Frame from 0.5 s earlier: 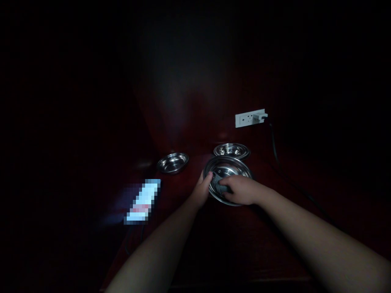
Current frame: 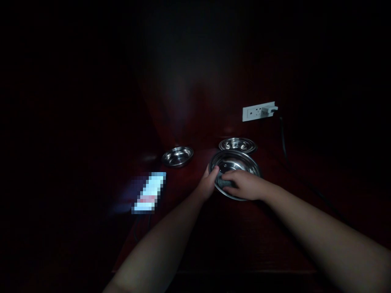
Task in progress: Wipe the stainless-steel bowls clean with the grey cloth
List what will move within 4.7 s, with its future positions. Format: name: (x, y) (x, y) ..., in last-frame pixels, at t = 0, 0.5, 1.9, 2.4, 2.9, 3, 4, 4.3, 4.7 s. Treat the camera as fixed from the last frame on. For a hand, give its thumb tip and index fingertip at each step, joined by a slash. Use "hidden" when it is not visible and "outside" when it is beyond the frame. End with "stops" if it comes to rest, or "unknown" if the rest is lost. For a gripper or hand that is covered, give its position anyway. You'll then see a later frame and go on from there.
grey cloth: (222, 180) (223, 179) (224, 182) (224, 174) (228, 168) (229, 169) (223, 179) (222, 172) (228, 165)
right hand: (225, 189)/(224, 189) (223, 186)/(218, 184) (228, 189)/(225, 190) (226, 177)/(215, 174) (237, 171)/(231, 171) (240, 173)/(234, 172) (226, 184)/(219, 182) (226, 176)/(221, 173) (238, 169)/(231, 167)

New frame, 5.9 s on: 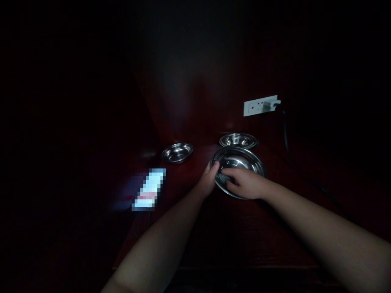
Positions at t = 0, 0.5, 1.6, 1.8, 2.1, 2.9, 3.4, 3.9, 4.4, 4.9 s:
grey cloth: (224, 177) (222, 169) (223, 173) (223, 169) (226, 162) (227, 167) (227, 168) (228, 175) (223, 175) (226, 166)
right hand: (227, 182)/(226, 185) (226, 173)/(223, 173) (224, 181)/(221, 180) (226, 176)/(218, 173) (230, 173)/(225, 165) (238, 173)/(235, 175) (234, 177)/(232, 169) (236, 181)/(237, 184) (226, 182)/(220, 180) (229, 175)/(223, 167)

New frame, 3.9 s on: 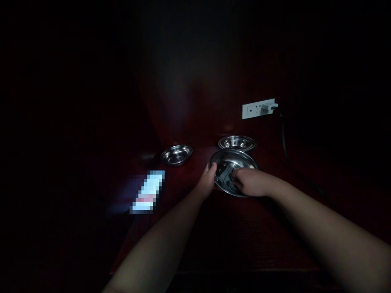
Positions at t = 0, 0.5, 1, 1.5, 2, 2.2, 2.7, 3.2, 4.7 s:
grey cloth: (227, 177) (222, 177) (225, 168) (231, 170) (233, 178) (232, 181) (226, 178) (223, 175) (230, 179)
right hand: (235, 184)/(236, 186) (225, 184)/(219, 182) (229, 177)/(222, 169) (238, 173)/(238, 172) (235, 177)/(240, 178) (233, 179)/(238, 180) (229, 184)/(228, 189) (224, 182)/(221, 182) (236, 183)/(235, 180)

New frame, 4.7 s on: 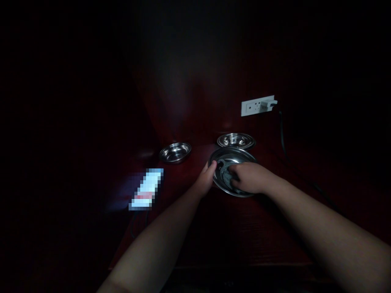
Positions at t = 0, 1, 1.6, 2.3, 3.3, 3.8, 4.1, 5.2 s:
grey cloth: (228, 176) (220, 168) (223, 164) (224, 162) (225, 165) (224, 164) (224, 163) (226, 160)
right hand: (234, 180)/(233, 177) (223, 179)/(217, 174) (226, 178)/(218, 165) (227, 175)/(223, 164) (229, 174)/(228, 169) (226, 182)/(223, 167) (229, 184)/(222, 165) (234, 169)/(232, 167)

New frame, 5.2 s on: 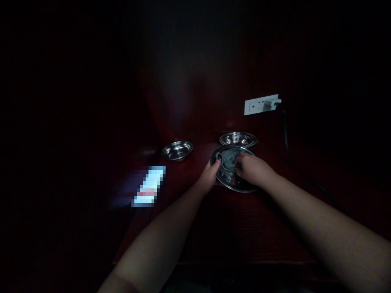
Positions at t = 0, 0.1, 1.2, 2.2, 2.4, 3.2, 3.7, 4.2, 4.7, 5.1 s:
grey cloth: (229, 159) (230, 161) (223, 171) (228, 161) (229, 164) (227, 177) (224, 174) (225, 162) (232, 160) (233, 168)
right hand: (236, 168)/(234, 165) (238, 168)/(238, 167) (225, 180)/(221, 179) (236, 170)/(234, 167) (236, 173)/(237, 170) (233, 183)/(236, 184) (225, 180)/(222, 181) (229, 169)/(226, 166) (240, 166)/(237, 163) (240, 171)/(244, 170)

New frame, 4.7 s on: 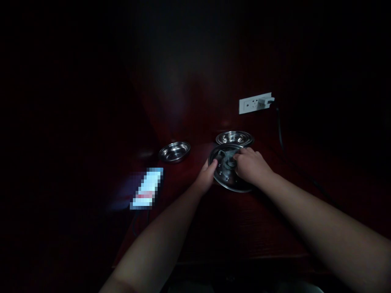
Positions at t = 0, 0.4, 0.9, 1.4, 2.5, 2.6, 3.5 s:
grey cloth: (229, 159) (230, 167) (226, 176) (221, 170) (229, 165) (229, 166) (226, 173)
right hand: (237, 164)/(234, 162) (236, 170)/(241, 168) (230, 184)/(228, 183) (222, 176)/(217, 172) (234, 168)/(240, 169) (232, 169)/(237, 170) (233, 180)/(230, 175)

